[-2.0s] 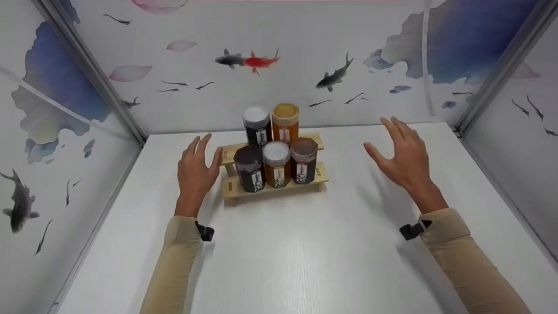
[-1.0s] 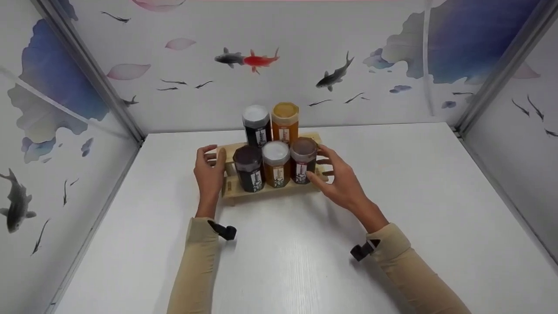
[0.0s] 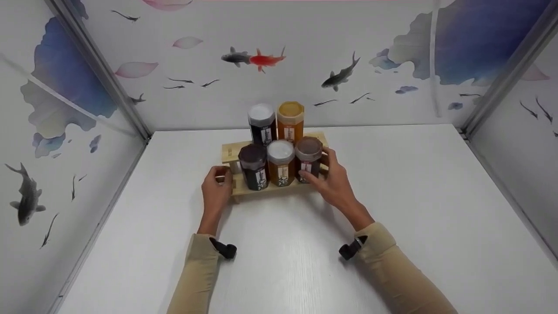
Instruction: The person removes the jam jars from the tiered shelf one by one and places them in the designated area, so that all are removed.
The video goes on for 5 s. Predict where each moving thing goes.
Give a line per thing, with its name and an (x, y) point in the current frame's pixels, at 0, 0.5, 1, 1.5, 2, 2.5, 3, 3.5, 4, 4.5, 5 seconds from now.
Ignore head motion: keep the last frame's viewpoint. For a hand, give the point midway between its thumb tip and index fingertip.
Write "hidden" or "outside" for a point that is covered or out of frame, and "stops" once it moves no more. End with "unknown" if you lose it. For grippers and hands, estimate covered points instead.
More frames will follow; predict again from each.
dark red jam jar with brownish top: (308, 159) (312, 162) (350, 154) (349, 151) (337, 142) (336, 141) (333, 136) stops
amber jam jar with white top: (281, 163) (281, 163) (281, 163) (281, 163) (281, 163) (281, 163) (281, 163) (281, 163) (282, 163) (291, 164) (326, 148)
right hand: (312, 160) (316, 163) (352, 156) (354, 153) (344, 149) (349, 144) (317, 146) (290, 163) (289, 165) (299, 165) (335, 146)

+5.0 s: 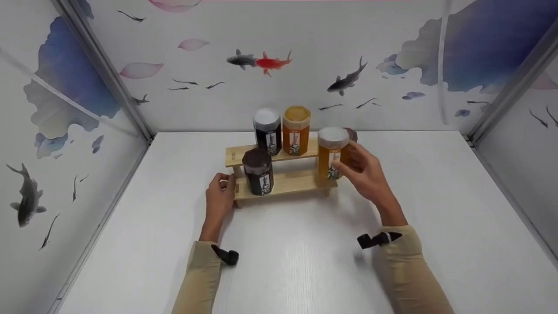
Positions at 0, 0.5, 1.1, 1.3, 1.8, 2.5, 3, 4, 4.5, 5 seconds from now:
amber jam jar with white top: (332, 154) (375, 151) (371, 154) stops
dark purple jam jar: (258, 172) (258, 172) (258, 172) (258, 172) (258, 172) (258, 172) (258, 172) (258, 171) (264, 175) (279, 169)
right hand: (341, 153) (383, 150) (377, 156) (377, 153) (377, 153) (378, 143) (307, 159) (264, 175) (266, 179) (282, 175)

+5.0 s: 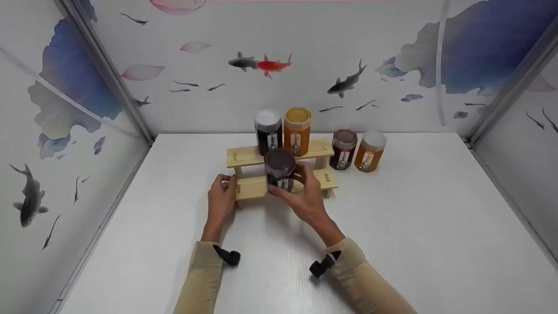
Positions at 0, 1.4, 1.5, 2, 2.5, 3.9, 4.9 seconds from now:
dark purple jam jar: (280, 170) (406, 153) (404, 157) (401, 163) stops
right hand: (284, 176) (408, 156) (406, 160) (400, 169) (399, 170) (338, 149) (302, 142)

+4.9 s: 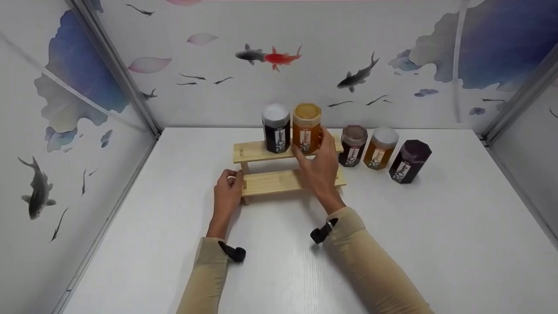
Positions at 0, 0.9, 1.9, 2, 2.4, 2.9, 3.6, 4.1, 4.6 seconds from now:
orange jam jar with yellow top: (306, 127) (358, 148) (366, 166) (366, 165) (365, 162) (368, 163) (365, 167) stops
right hand: (311, 138) (355, 156) (367, 174) (367, 175) (366, 173) (366, 169) (368, 163) (329, 143) (284, 137)

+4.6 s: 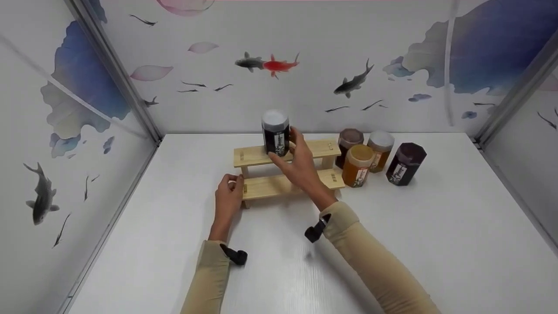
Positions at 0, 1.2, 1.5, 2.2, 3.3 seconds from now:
black jam jar with white top: (276, 133) (293, 145) (304, 154) (369, 154) (386, 176)
right hand: (283, 142) (295, 153) (307, 161) (367, 162) (389, 181)

